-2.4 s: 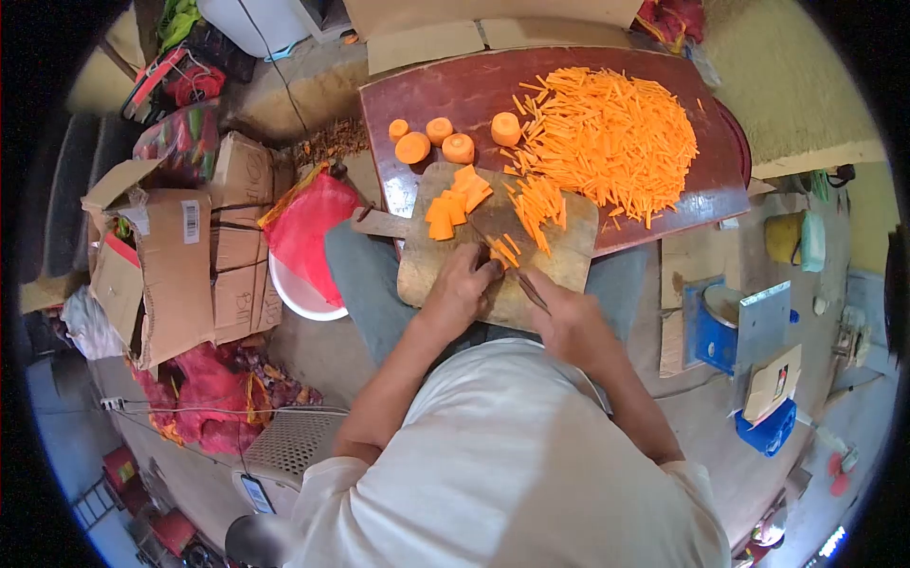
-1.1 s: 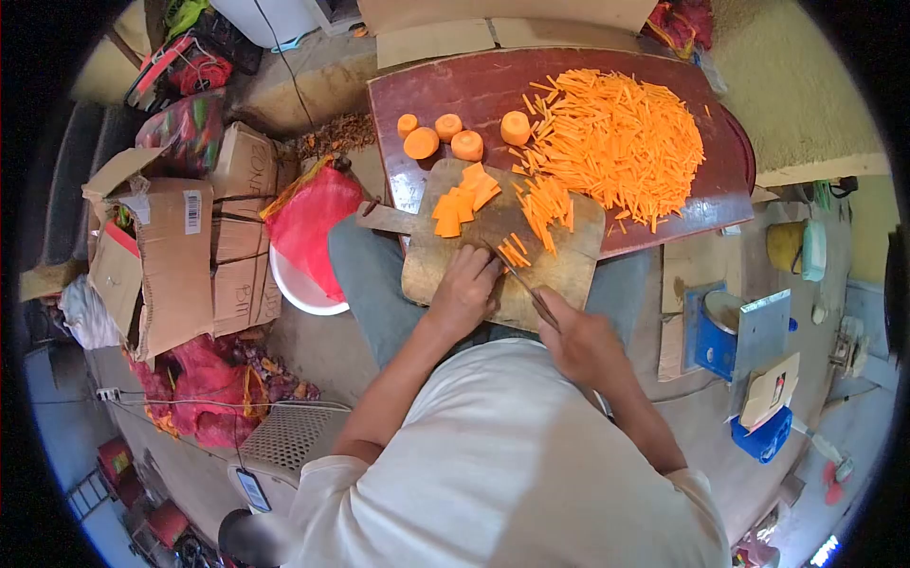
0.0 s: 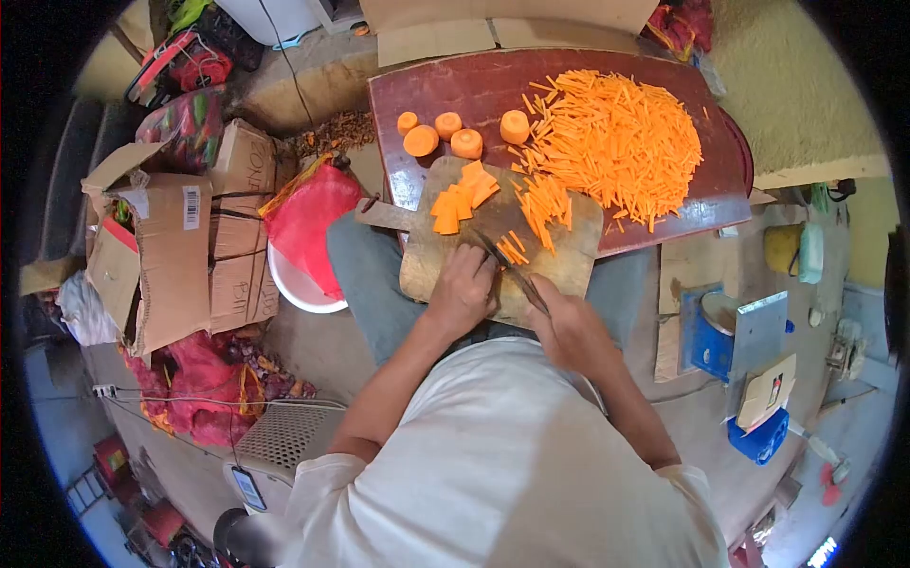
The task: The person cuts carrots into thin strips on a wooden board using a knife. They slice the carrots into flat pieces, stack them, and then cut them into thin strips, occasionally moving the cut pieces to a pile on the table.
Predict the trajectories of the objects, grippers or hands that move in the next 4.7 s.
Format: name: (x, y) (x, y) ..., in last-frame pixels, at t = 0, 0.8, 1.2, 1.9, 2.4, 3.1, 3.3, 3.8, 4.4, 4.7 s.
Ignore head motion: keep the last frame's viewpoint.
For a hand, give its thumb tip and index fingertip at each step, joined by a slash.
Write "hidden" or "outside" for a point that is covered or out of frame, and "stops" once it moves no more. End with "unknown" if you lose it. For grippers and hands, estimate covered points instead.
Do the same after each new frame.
kitchen knife: (515, 275) (554, 263) (544, 274) (542, 274) (542, 267) (534, 270) (537, 275) (527, 270) stops
stack of flat carrot slices: (445, 222) (446, 216) (473, 237) (483, 242) (496, 230) (493, 229) (495, 230) hidden hidden hidden
left hand: (489, 282)/(495, 263) (454, 229)/(444, 194) (473, 250)/(469, 221) (485, 263)/(479, 238) (499, 254)/(496, 243) (498, 251)/(500, 236) (498, 251)/(498, 238) (493, 255)/(498, 240) stops
right hand: (532, 314)/(531, 282) (569, 298)/(565, 268) (559, 312)/(557, 282) (555, 312)/(556, 282) (554, 305)/(554, 273) (546, 306)/(549, 277) (551, 314)/(553, 289) (539, 306)/(542, 280) stops

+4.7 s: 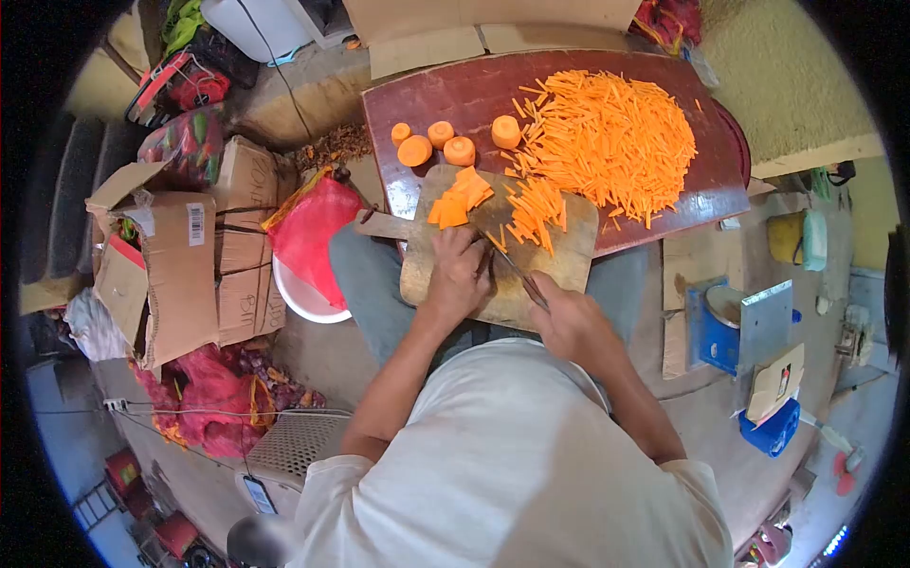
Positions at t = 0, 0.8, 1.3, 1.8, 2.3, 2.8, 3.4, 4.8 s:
kitchen knife: (518, 273) (520, 272) (521, 275) (515, 268) (514, 273) (520, 284) (511, 281) (540, 272)
left hand: (488, 261)/(490, 247) (489, 266)/(482, 252) (495, 267)/(497, 252) (489, 269)/(494, 253) (489, 272)/(492, 258) (484, 273)/(486, 261) (480, 276)/(482, 265) (456, 227)/(451, 197)
right hand: (532, 309)/(535, 279) (541, 306)/(540, 282) (533, 313)/(537, 287) (527, 304)/(532, 280) (528, 309)/(530, 285) (533, 316)/(536, 295) (524, 316)/(528, 291) (552, 305)/(553, 290)

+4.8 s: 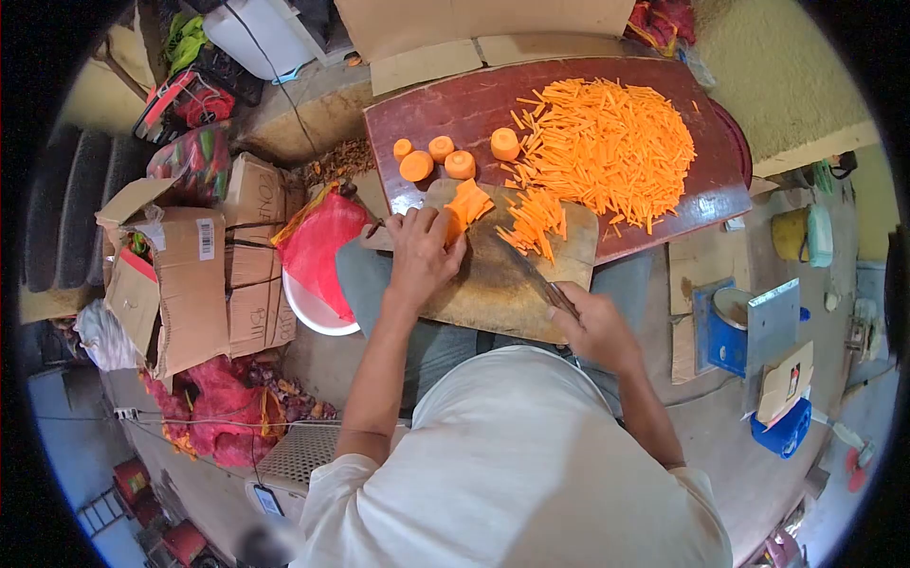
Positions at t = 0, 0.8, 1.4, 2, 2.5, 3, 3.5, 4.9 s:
kitchen knife: (540, 281) (531, 298) (516, 288) (508, 285) (506, 292) (507, 295) (506, 294) (534, 273)
stack of flat carrot slices: (451, 227) (497, 264) (492, 262) (489, 267) hidden hidden hidden hidden
stack of flat carrot slices: hidden (447, 233) (447, 233) (447, 233) (447, 233) (447, 233) (447, 233) (487, 260)
left hand: (458, 239)/(452, 211) (501, 281)/(497, 267) (494, 282)/(494, 268) (486, 291)/(490, 275) (482, 295)/(488, 278) (479, 298)/(485, 279) (476, 305)/(482, 282) (486, 274)/(479, 250)
right hand: (552, 313)/(554, 298) (543, 337)/(542, 299) (532, 319)/(527, 286) (524, 323)/(522, 291) (521, 326)/(516, 293) (523, 329)/(521, 300) (524, 327)/(523, 303) (549, 305)/(549, 282)

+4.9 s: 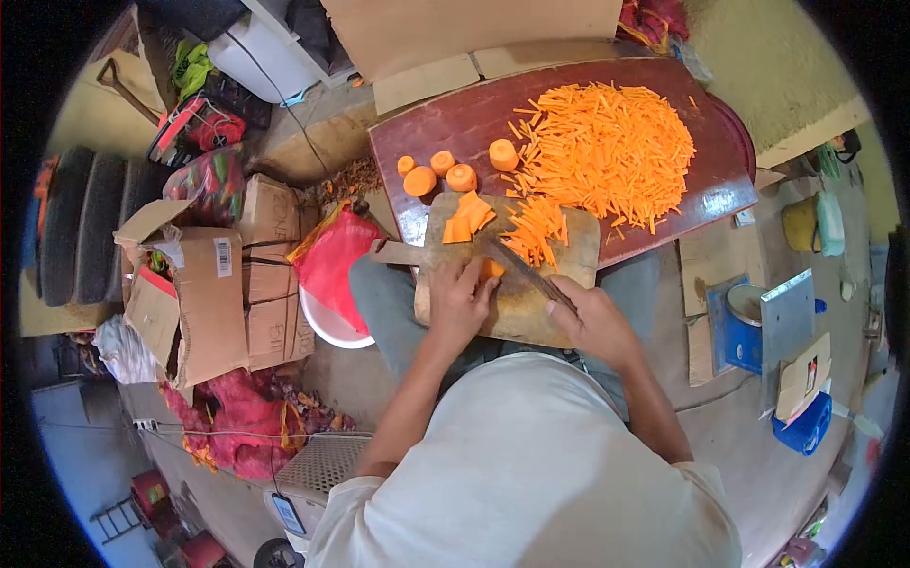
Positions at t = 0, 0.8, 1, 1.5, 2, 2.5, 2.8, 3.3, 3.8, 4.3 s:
kitchen knife: (535, 278) (511, 285) (512, 293) (506, 293) (503, 296) (505, 301) (506, 300) (517, 301) (540, 292) (543, 299)
left hand: (490, 282)/(482, 260) (490, 290)/(491, 271) (490, 290)/(490, 273) (484, 295)/(487, 277) (483, 301)/(485, 285) (481, 301)/(482, 286) (481, 300)/(482, 287) (479, 293)/(478, 283) (486, 276)/(482, 264) (526, 258)/(526, 216)
right hand: (551, 309)/(551, 287) (531, 321)/(534, 300) (531, 325)/(533, 304) (525, 329)/(524, 298) (519, 327)/(518, 299) (520, 331)/(523, 309) (520, 331)/(523, 310) (530, 335)/(532, 313) (558, 328)/(559, 304) (566, 333)/(561, 306)

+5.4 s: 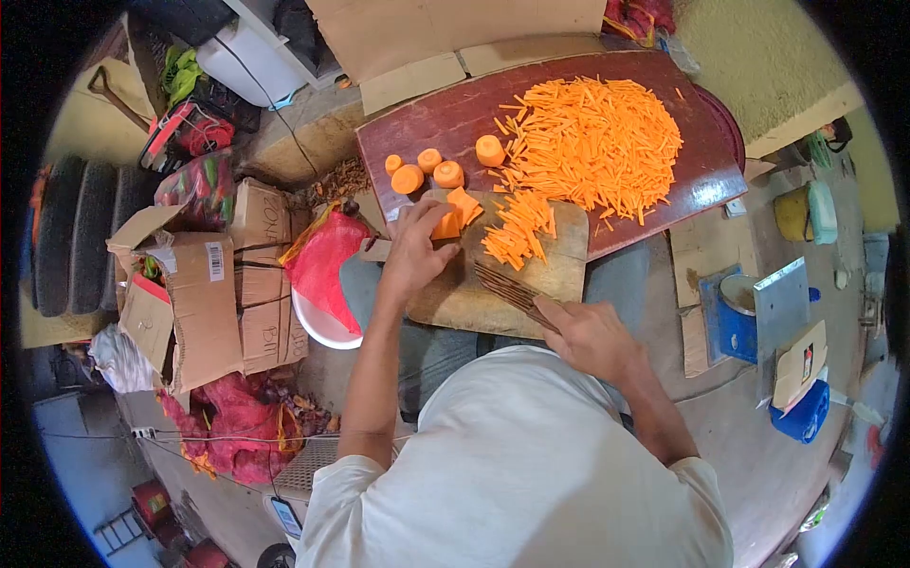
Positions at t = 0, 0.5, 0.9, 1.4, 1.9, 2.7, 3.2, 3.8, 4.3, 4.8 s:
kitchen knife: (523, 298) (522, 292) (522, 287) (491, 278) (495, 281) (493, 283) (496, 290) (505, 300) stops
stack of flat carrot slices: (445, 224) (454, 248) (483, 270) (481, 270) (479, 269) (481, 273) (483, 279) hidden hidden hidden
left hand: (453, 248)/(450, 207) (455, 262)/(452, 244) (487, 291)/(485, 277) (489, 293)/(485, 274) (485, 297)/(486, 279) (488, 303)/(492, 283) (482, 308)/(487, 286) (482, 305)/(483, 287) stops
right hand: (547, 331)/(545, 308) (544, 327)/(541, 299) (537, 318)/(529, 283) (517, 317)/(508, 285) (517, 318)/(512, 281) (511, 313)/(507, 283) (519, 320)/(509, 286) (523, 330)/(516, 302) stops

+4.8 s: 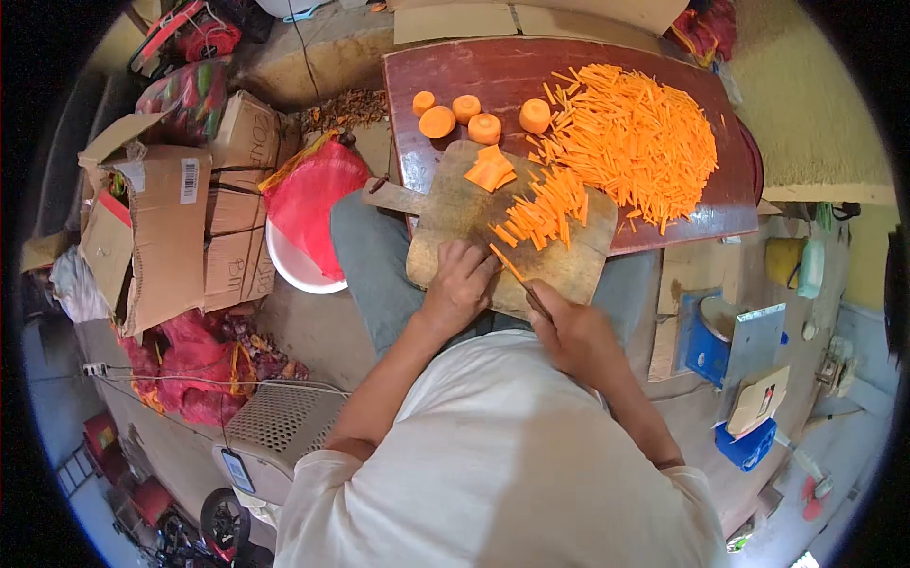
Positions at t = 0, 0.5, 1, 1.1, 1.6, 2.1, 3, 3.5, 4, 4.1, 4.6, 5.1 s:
kitchen knife: (523, 285) (521, 282) (501, 265) (508, 268) (541, 270) (540, 281) (525, 283) (562, 253) (635, 152) (637, 154) (560, 219) (611, 197)
stack of flat carrot slices: (491, 168) (491, 168) (491, 168) (491, 168) (491, 168) (491, 168) (491, 168) (496, 172) (500, 178) (502, 181) (497, 197) (497, 211)
left hand: (486, 282)/(496, 259) (487, 281)/(494, 260) (490, 278)/(495, 259) (488, 279)/(494, 258) (498, 273)/(506, 254) (492, 237)/(497, 224) (487, 214)/(479, 189) (506, 188)/(498, 147) (507, 193)/(506, 162) (504, 197)/(506, 169) (500, 210)/(501, 183) (505, 227)/(503, 194)
right hand: (535, 319)/(533, 291) (534, 315)/(535, 289) (517, 302)/(516, 270) (520, 302)/(518, 267) (547, 295)/(547, 265) (558, 321)/(558, 288) (537, 322)/(529, 285) (568, 291)/(561, 257) (646, 172)/(643, 150) (660, 155)/(650, 143) (576, 254)/(573, 215) (617, 231)/(616, 204)

